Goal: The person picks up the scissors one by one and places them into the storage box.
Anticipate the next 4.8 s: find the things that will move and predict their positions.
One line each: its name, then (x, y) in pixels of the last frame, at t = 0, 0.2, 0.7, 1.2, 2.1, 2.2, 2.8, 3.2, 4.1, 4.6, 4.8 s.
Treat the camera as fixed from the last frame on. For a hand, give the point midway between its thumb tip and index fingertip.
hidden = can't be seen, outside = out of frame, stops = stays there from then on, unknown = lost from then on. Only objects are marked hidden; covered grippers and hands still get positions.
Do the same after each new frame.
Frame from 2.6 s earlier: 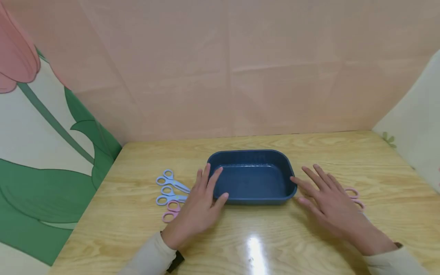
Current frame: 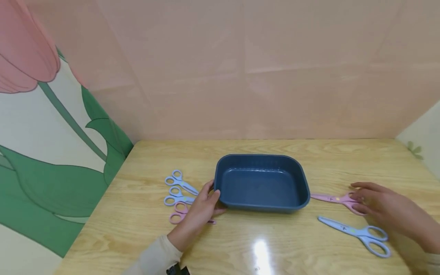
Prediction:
right hand: (361, 205) (360, 205) (362, 200) (363, 196) (363, 199) (362, 199) (361, 195) (361, 197) (356, 198) stops

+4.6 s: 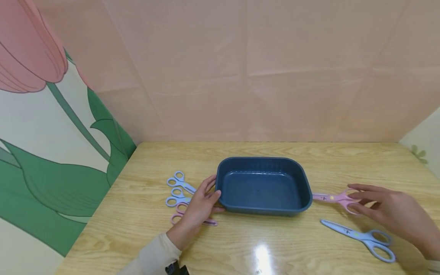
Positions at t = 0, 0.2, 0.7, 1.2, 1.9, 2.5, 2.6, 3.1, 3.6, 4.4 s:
pink scissors: (335, 199) (336, 198) (339, 192) (340, 191) (342, 189) (343, 187) (344, 186) (346, 183) (341, 181) (323, 172)
right hand: (358, 199) (358, 198) (365, 194) (365, 192) (366, 192) (365, 187) (367, 186) (371, 186) (367, 179) (349, 171)

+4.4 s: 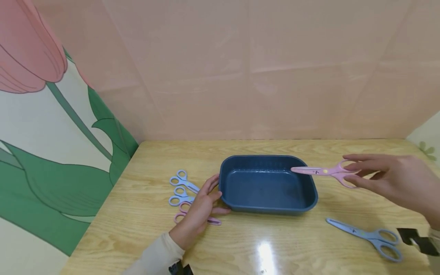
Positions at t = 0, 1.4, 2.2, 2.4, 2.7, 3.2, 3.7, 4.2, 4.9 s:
pink scissors: (329, 172) (308, 175) (306, 176) (305, 177) (305, 176) (303, 178) (300, 181) (300, 181) (295, 184)
right hand: (355, 171) (330, 175) (327, 175) (326, 176) (326, 175) (323, 176) (319, 178) (319, 178) (314, 188)

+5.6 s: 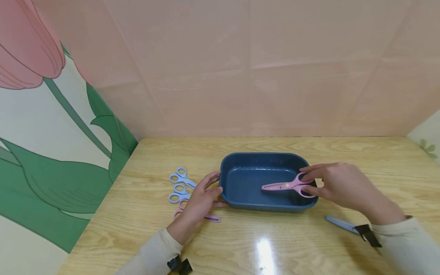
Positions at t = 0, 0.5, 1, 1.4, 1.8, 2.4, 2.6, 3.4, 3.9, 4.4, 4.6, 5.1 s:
pink scissors: (291, 186) (289, 185) (289, 187) (287, 188) (285, 188) (281, 191) (280, 192) (278, 195) stops
right hand: (309, 189) (308, 189) (308, 190) (305, 191) (305, 191) (301, 193) (300, 193) (305, 188) (315, 192) (345, 195) (353, 196) (372, 219)

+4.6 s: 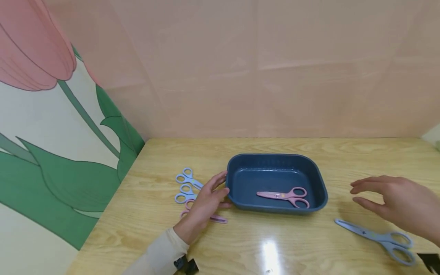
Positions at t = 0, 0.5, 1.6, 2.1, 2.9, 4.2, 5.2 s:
light blue scissors: (377, 237) (377, 237) (376, 233) (366, 226) (357, 220) (355, 214) (355, 210)
right hand: (363, 198) (384, 222) (400, 240) (385, 232) (373, 225) (373, 220) (373, 207)

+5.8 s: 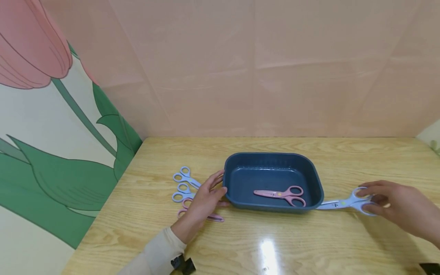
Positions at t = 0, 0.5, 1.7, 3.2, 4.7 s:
light blue scissors: (346, 203) (346, 202) (353, 196) (359, 182) (313, 169)
right hand: (369, 203) (369, 202) (378, 196) (383, 186) (335, 168)

